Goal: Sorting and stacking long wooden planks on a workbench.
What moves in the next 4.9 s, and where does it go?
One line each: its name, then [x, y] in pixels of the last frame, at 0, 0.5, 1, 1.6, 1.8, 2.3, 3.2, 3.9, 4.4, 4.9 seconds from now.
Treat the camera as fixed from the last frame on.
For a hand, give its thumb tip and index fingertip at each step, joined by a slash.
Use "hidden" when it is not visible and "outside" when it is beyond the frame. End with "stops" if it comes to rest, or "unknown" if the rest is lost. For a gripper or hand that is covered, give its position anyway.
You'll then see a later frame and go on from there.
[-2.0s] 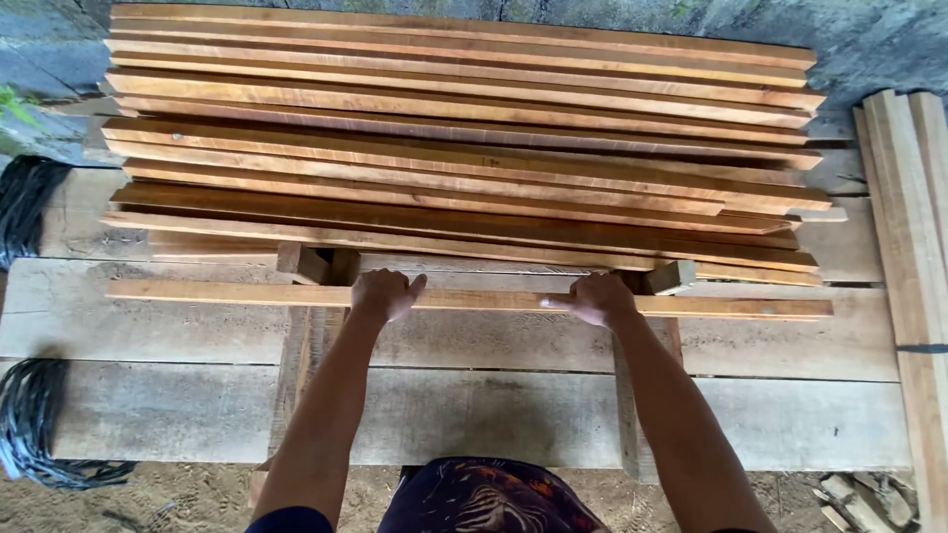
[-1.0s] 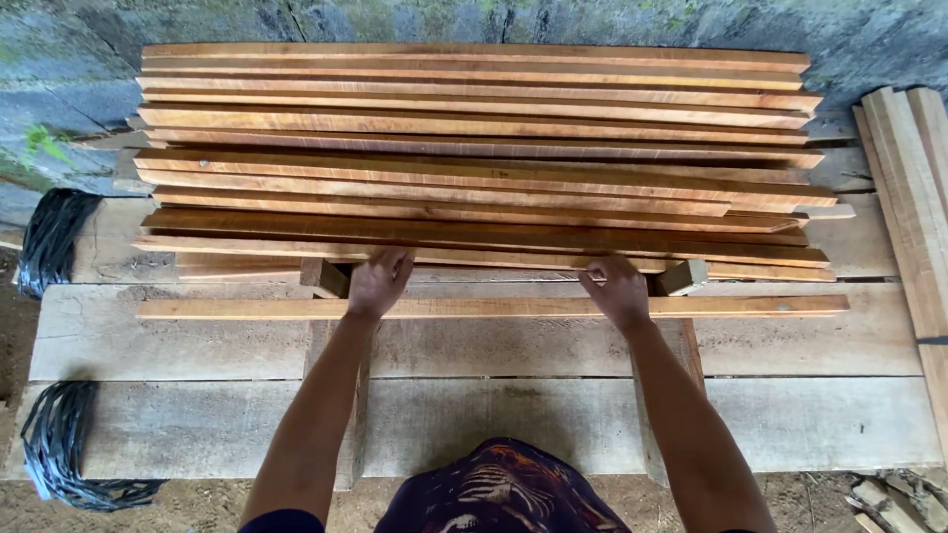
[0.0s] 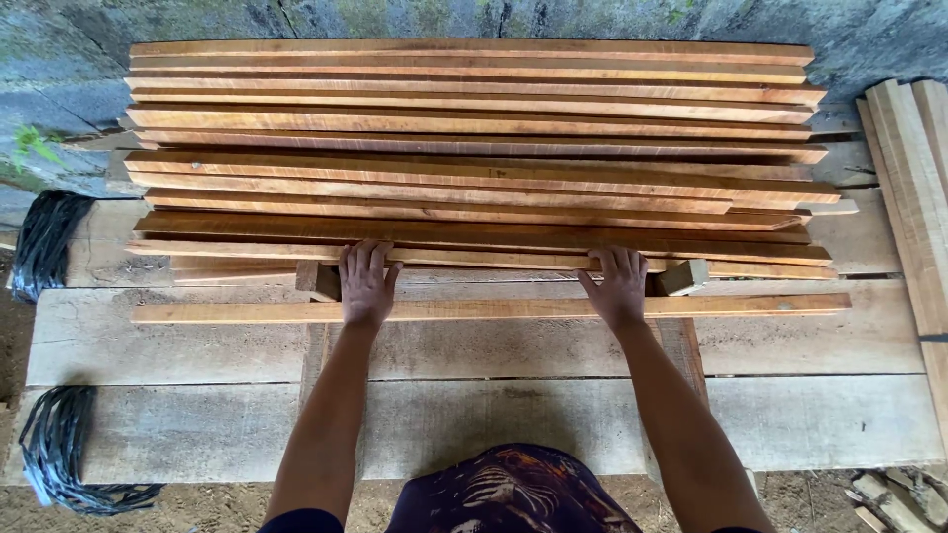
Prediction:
long wooden plank: [483, 258] [468, 247] [455, 210] [444, 197] [445, 186] [497, 181] [494, 273] [485, 335] stops
left hand: [403, 264]/[390, 245] [387, 248]/[383, 232] [388, 206]/[382, 187] [383, 194]/[382, 169] [382, 178]/[382, 152] [374, 185]/[354, 165] [384, 292]/[370, 262] [397, 348]/[393, 325] [407, 347]/[390, 322] [410, 347]/[393, 324]
right hand: [575, 271]/[591, 254] [583, 263]/[592, 247] [598, 250]/[608, 235] [615, 251]/[612, 235] [615, 248]/[612, 230] [649, 193]/[657, 164] [621, 279]/[648, 248] [596, 343]/[611, 318] [626, 354]/[695, 341] [631, 355]/[694, 342]

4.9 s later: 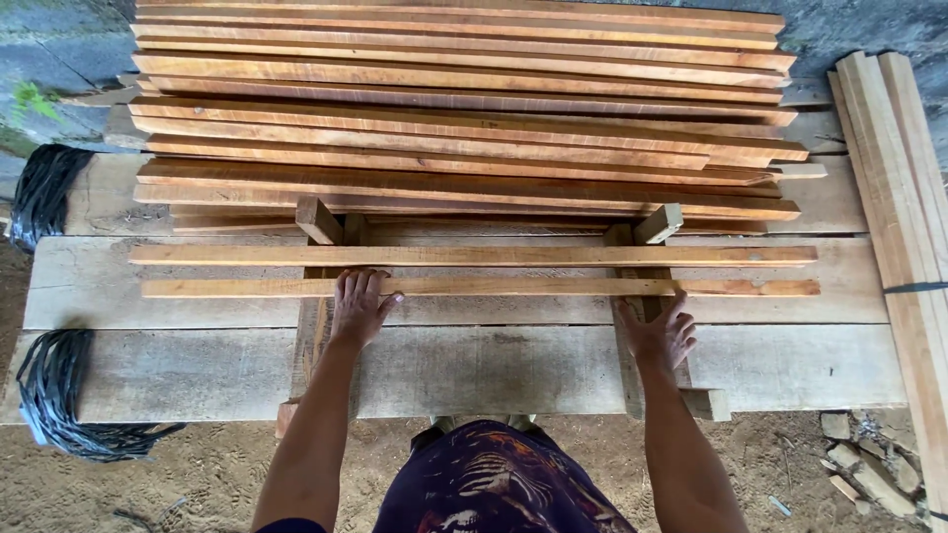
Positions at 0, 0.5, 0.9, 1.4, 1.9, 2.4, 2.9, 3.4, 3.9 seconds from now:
left hand: [402, 298]/[385, 275] [392, 299]/[380, 275] [389, 294]/[381, 275] [381, 274]/[376, 269] [376, 284]/[373, 273] [373, 286]/[369, 280] [451, 279]/[459, 274] [401, 286]/[406, 275] [406, 282]/[411, 269]
right hand: [617, 304]/[678, 291] [607, 290]/[614, 272] [606, 297]/[612, 280] [601, 275]/[617, 269] [594, 278]/[606, 263] [593, 279]/[609, 274] [520, 281]/[521, 268] [550, 284]/[552, 271] [551, 289]/[557, 267]

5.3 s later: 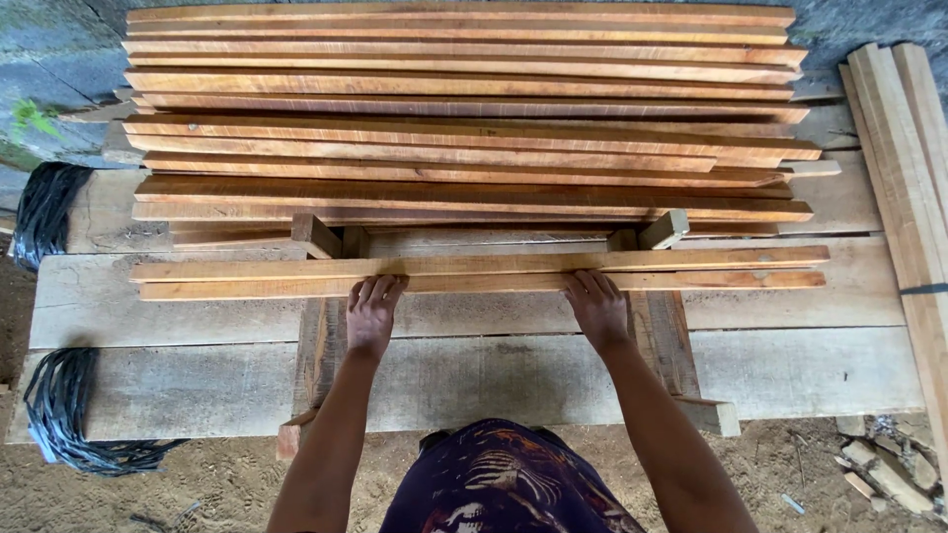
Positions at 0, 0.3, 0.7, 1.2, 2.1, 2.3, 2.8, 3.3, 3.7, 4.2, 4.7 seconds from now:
left hand: [397, 293]/[405, 285] [395, 297]/[402, 277] [402, 296]/[398, 282] [400, 302]/[396, 288] [387, 289]/[388, 289] [386, 286]/[389, 287] [461, 303]/[454, 253] [417, 306]/[401, 266] [422, 309]/[406, 266] [421, 242]/[409, 249] [402, 148]/[387, 128]
right hand: [567, 289]/[567, 280] [569, 283]/[577, 278] [585, 285]/[591, 276] [587, 296]/[584, 285] [575, 284]/[576, 279] [538, 291]/[545, 275] [499, 301]/[499, 254] [558, 307]/[560, 258] [547, 290]/[561, 260] [564, 249]/[568, 251] [605, 157]/[610, 133]

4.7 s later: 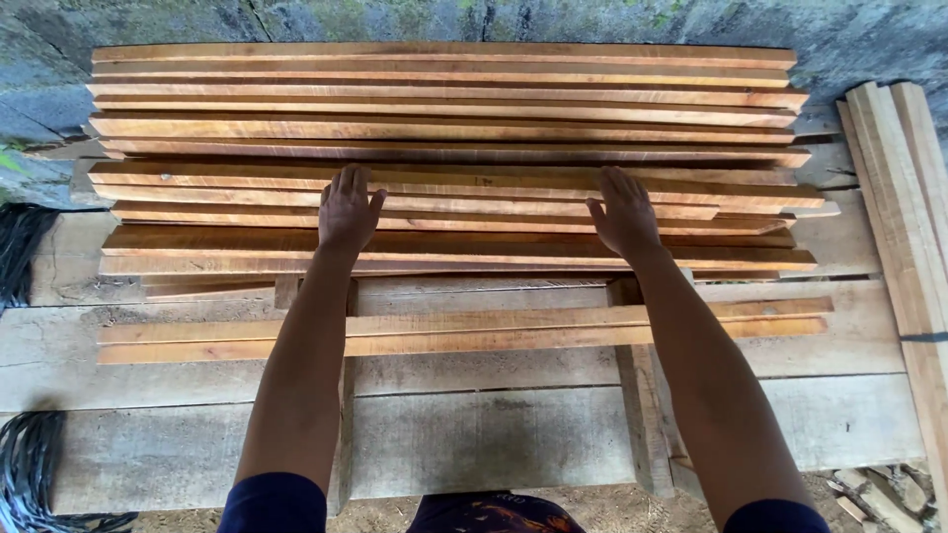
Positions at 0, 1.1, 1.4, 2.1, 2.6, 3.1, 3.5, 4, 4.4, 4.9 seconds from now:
long wooden plank with a dark mark: [461, 182] [455, 212] [450, 261] [454, 352] [459, 362] [459, 351] [461, 348] [459, 347] [455, 372] [466, 380]
left hand: [383, 195]/[367, 176] [366, 229]/[338, 207] [349, 279]/[319, 258] [355, 353]/[349, 344] [376, 378]/[363, 355] [377, 366]/[369, 340] [365, 361]/[362, 339] [365, 360]/[365, 335] [337, 339]/[337, 338] [373, 402]/[369, 372]
right hand: [590, 203]/[595, 180] [594, 220]/[613, 191] [589, 259]/[607, 232] [591, 339]/[594, 325] [580, 364]/[586, 341] [574, 357]/[581, 333] [579, 350]/[587, 331] [577, 353]/[586, 328] [583, 358]/[586, 338] [572, 380]/[585, 348]

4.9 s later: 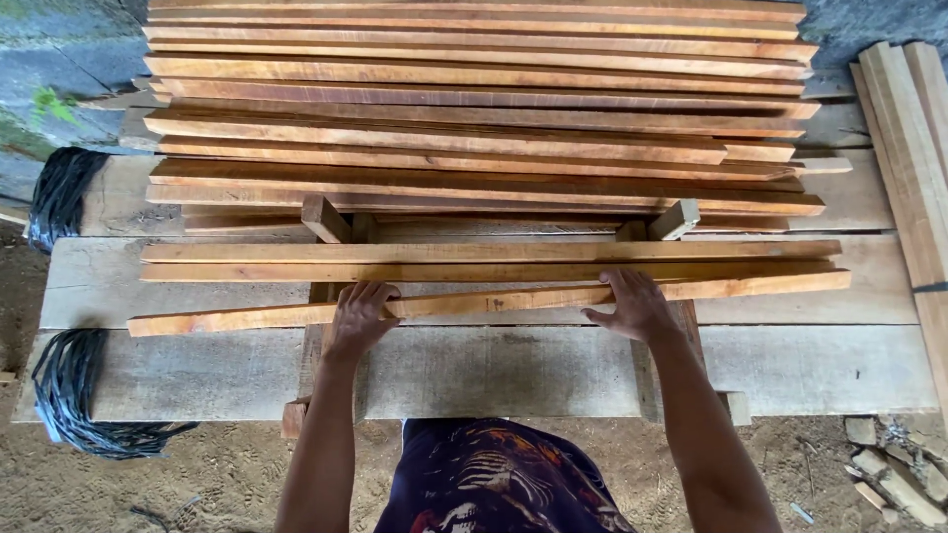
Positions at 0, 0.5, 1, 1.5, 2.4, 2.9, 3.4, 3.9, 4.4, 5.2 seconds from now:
long wooden plank with a dark mark: [489, 302] [481, 278] [481, 270] [481, 273] [492, 274] [484, 269] stops
left hand: [399, 323]/[396, 293] [399, 293]/[398, 270] [399, 283]/[395, 258] [394, 287]/[394, 261] [397, 289]/[397, 269] [400, 286]/[400, 237] [468, 290]/[450, 246] [462, 293]/[445, 253] [451, 235]/[435, 257] [439, 231]/[433, 248]
right hand: [590, 313]/[605, 282] [593, 287]/[600, 268] [593, 280]/[608, 258] [600, 285]/[612, 265] [602, 284]/[609, 265] [595, 288]/[601, 242] [527, 290]/[540, 248] [517, 253]/[542, 267] [519, 242]/[543, 268] [527, 236]/[545, 259]

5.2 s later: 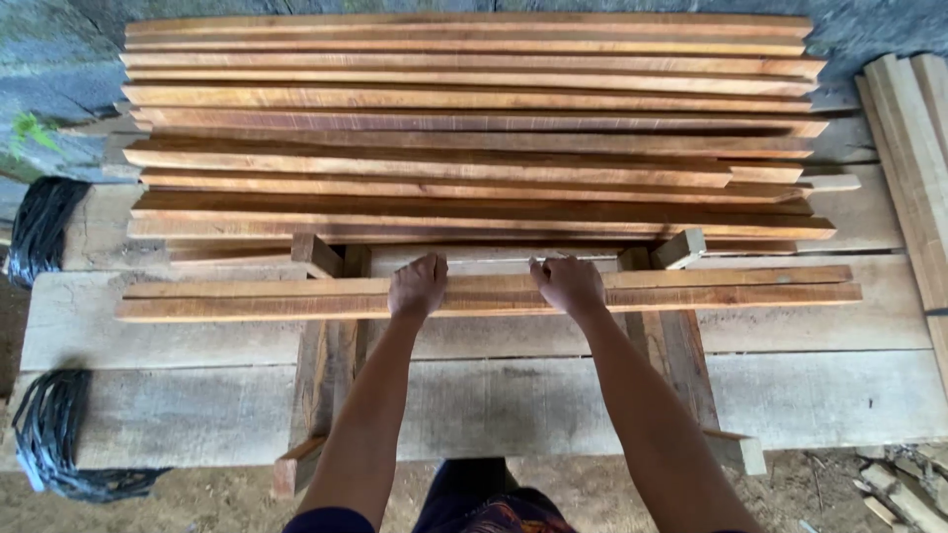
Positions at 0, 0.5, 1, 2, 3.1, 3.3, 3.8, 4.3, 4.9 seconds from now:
long reddish wooden plank: [470, 98] [470, 98] [470, 98] [473, 105] [485, 212] [482, 259] [484, 334] [484, 334] [481, 313]
left hand: [441, 262]/[435, 278] [450, 257]/[441, 275] [450, 205]/[445, 212] [421, 106]/[405, 81] [414, 236]/[398, 203] [417, 276]/[408, 247] [420, 355]/[417, 330] [418, 355]/[405, 326] [404, 332]/[396, 318]
right hand: [532, 267]/[550, 288] [539, 264]/[554, 282] [582, 204]/[588, 207] [585, 108]/[595, 86] [614, 224]/[629, 191] [614, 263]/[622, 242] [589, 343]/[590, 321] [579, 349]/[591, 319] [584, 324]/[593, 310]

